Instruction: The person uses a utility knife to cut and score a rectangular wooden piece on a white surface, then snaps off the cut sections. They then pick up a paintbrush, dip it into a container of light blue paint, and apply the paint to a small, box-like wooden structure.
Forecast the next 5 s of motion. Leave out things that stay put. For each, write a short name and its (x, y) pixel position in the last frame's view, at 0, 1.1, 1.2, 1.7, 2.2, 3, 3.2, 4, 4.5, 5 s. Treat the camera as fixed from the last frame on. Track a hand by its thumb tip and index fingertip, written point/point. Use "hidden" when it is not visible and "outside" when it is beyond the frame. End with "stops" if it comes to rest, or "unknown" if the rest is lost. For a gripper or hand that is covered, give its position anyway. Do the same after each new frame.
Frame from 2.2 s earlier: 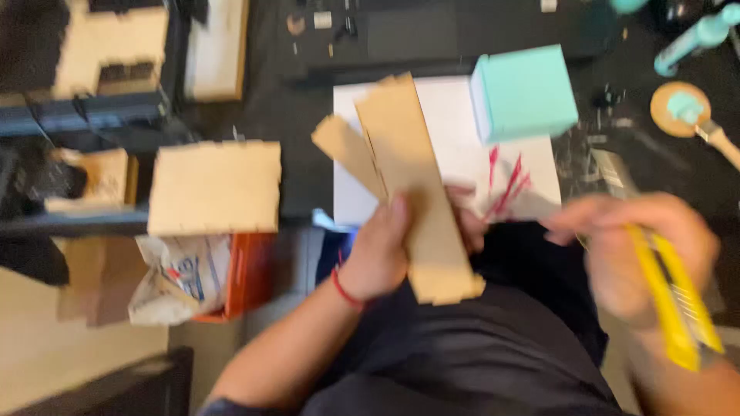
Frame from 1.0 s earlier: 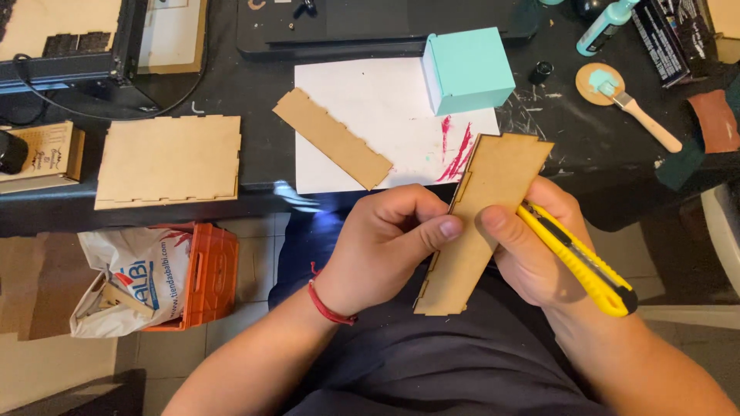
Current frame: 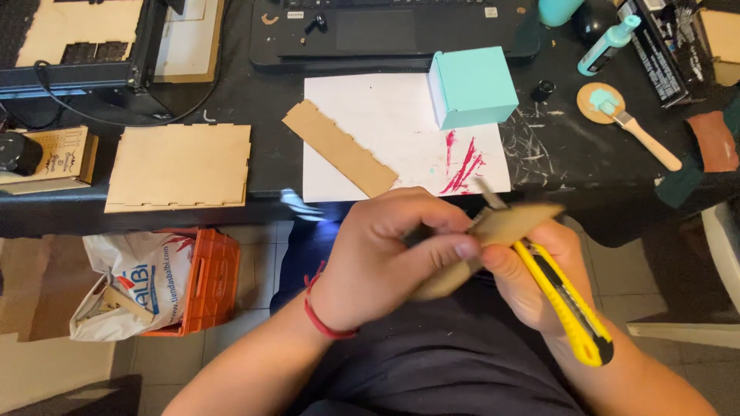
yellow utility knife: (555, 291) (589, 234) (553, 243) (610, 267) (607, 269) (478, 184) (462, 185) (503, 139) (480, 151) (479, 151)
long notched wooden panel with a ragged end: (486, 245) (450, 236) (436, 238) (479, 253) (467, 251) (390, 129) (361, 124) (356, 126) (358, 130) (357, 132)
long notched wooden panel: (340, 148) (340, 148) (340, 148) (340, 148) (340, 148) (303, 133) (293, 122) stops
light blue wooden box: (473, 88) (473, 88) (473, 88) (473, 88) (491, 83) (495, 88) stops
left hand: (473, 246)/(467, 243) (436, 245)/(421, 254) (420, 242)/(424, 243) (414, 116)/(420, 102) (418, 109)/(446, 68) (299, 150)/(322, 134) (346, 161)/(363, 139) (408, 174)/(385, 147) (403, 172)/(385, 125) (402, 171)/(384, 126)
right hand: (490, 255)/(483, 239) (514, 204)/(514, 183) (494, 224)/(492, 201) (557, 250)/(552, 225) (551, 250)/(547, 225) (443, 168)/(445, 163) (431, 169)/(427, 143) (469, 142)/(473, 135) (440, 156)/(438, 154) (440, 157)/(441, 156)

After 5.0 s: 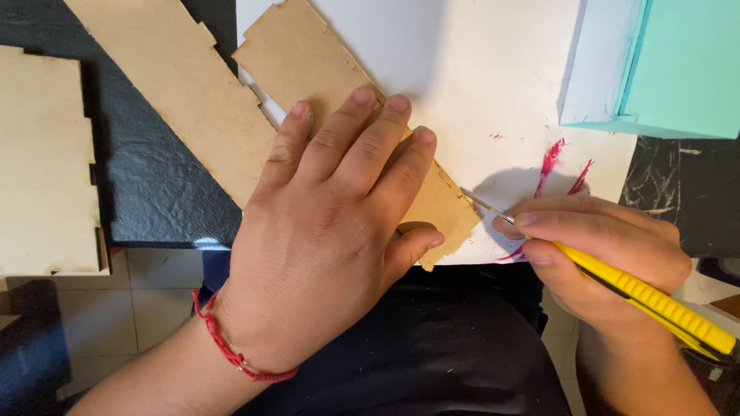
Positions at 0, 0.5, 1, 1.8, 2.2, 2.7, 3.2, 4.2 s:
yellow utility knife: (624, 287) (618, 288) (606, 305) (613, 294) (593, 271) (590, 287) (594, 297) (580, 293)
left hand: (437, 239)/(423, 137) (435, 245)/(422, 137) (439, 240)/(422, 136) (440, 241)/(422, 132) (435, 239)/(412, 121) stops
right hand: (524, 241)/(520, 225) (523, 242)/(520, 227) (517, 251)/(518, 235) (534, 242)/(533, 225) (502, 219)/(498, 205) (498, 225)/(503, 214) (505, 238)/(513, 224) (500, 236)/(501, 217)

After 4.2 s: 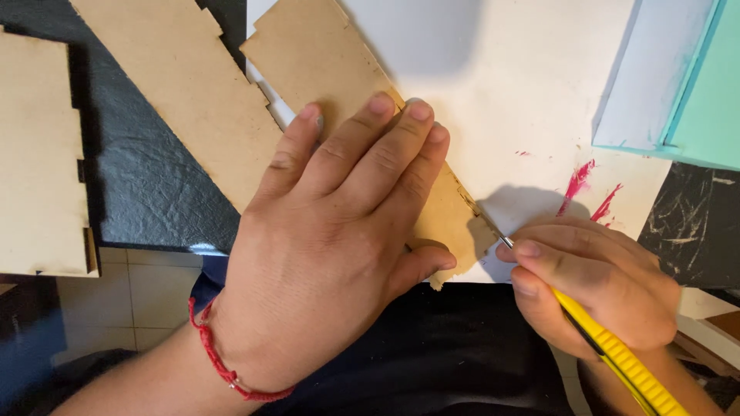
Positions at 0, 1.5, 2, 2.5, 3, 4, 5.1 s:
yellow utility knife: (601, 341) (602, 316) (602, 296) (600, 295) (590, 306) (587, 277) (577, 286)
left hand: (458, 257)/(439, 136) (447, 260)/(431, 139) (453, 252)/(420, 130) (447, 255)/(421, 132) (450, 253)/(421, 130) (419, 225)/(365, 72) (418, 229)/(364, 71)
right hand: (517, 267)/(520, 246) (528, 251)/(519, 233) (512, 238)/(522, 221) (511, 238)/(516, 221) (507, 231)/(512, 224) (486, 209)/(496, 191) (485, 205)/(492, 195)

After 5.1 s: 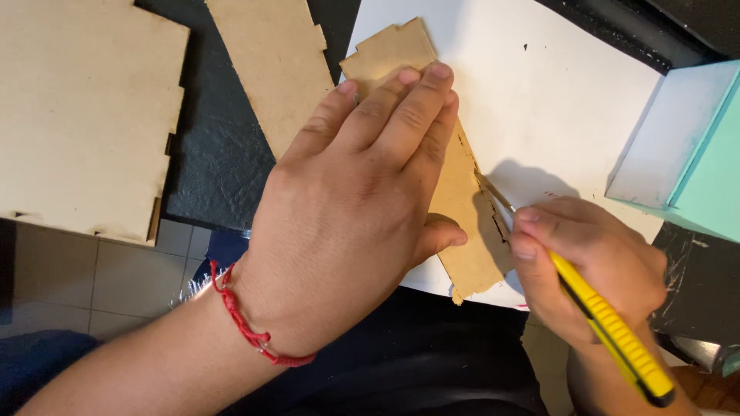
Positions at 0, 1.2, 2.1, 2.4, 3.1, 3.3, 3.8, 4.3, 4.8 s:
yellow utility knife: (595, 310) (618, 275) (601, 285) (593, 297) (601, 254) (605, 243) (605, 242) (600, 239) (586, 262)
left hand: (456, 243)/(445, 99) (457, 250)/(443, 98) (458, 248)/(445, 99) (461, 247)/(445, 102) (451, 231)/(416, 46) stops
right hand: (521, 231)/(526, 223) (528, 204)/(527, 188) (520, 212)/(518, 200) (515, 221)/(521, 209) (517, 180)/(521, 164) (517, 162)/(510, 149) (514, 168)/(522, 152) (509, 169)/(513, 157) (501, 180)/(504, 172)

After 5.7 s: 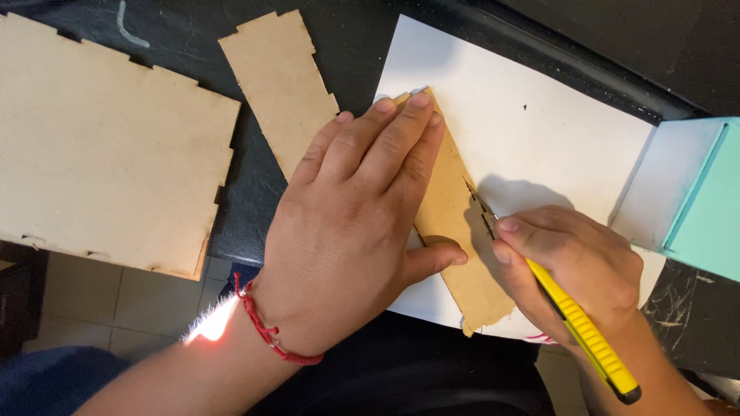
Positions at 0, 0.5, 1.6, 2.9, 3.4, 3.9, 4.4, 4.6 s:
yellow utility knife: (572, 315) (620, 322) (580, 306) (559, 320) (577, 324) (620, 305) (599, 303) (611, 300)
long notched wooden panel with a ragged end: (446, 214) (447, 212) (451, 229) (449, 231) (449, 231) (462, 231) (458, 247) (459, 247)
thin notched wooden sliver: hidden hidden hidden hidden hidden (499, 256) (498, 273) (498, 272)
left hand: (469, 263)/(435, 118) (468, 265)/(431, 124) (464, 280)/(452, 143) (462, 278)/(448, 149) (459, 279)/(451, 149) (475, 291)/(491, 155) (473, 323)/(496, 165) (476, 323)/(503, 177)
right hand: (500, 240)/(507, 233) (555, 262)/(565, 240) (520, 236)/(505, 223) (510, 248)/(506, 235) (532, 254)/(507, 259) (568, 240)/(552, 235) (492, 236)/(533, 228) (495, 237)/(537, 231)

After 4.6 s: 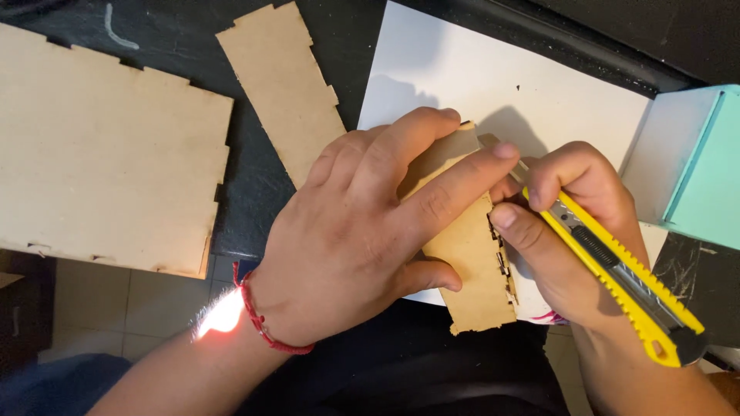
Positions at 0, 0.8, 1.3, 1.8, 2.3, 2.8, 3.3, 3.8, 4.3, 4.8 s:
yellow utility knife: (613, 272) (580, 261) (644, 247) (708, 319) (717, 350) (614, 266) (595, 240) (571, 242) (562, 251) (552, 254)
long notched wooden panel with a ragged end: (460, 229) (453, 235) (460, 238) (469, 247) (471, 261) (466, 243) (461, 212) (462, 200) (462, 195) (458, 193)
thin notched wooden sliver: (501, 252) (526, 197) stops
left hand: (480, 300)/(500, 156) (484, 302)/(484, 135) (481, 262)/(449, 128) (468, 255)/(457, 131) (467, 256)/(457, 139) (471, 244)/(456, 125) (476, 221)/(450, 116) (472, 207)/(446, 127) (470, 207)/(447, 132) (467, 202)/(446, 130)
right hand: (496, 218)/(537, 209) (540, 191)/(567, 174) (582, 229)/(578, 198) (647, 279)/(664, 252) outside/(665, 289) (568, 216)/(551, 194) (534, 195)/(520, 174) (528, 220)/(518, 187) (529, 234)/(518, 205) (524, 236)/(516, 212)

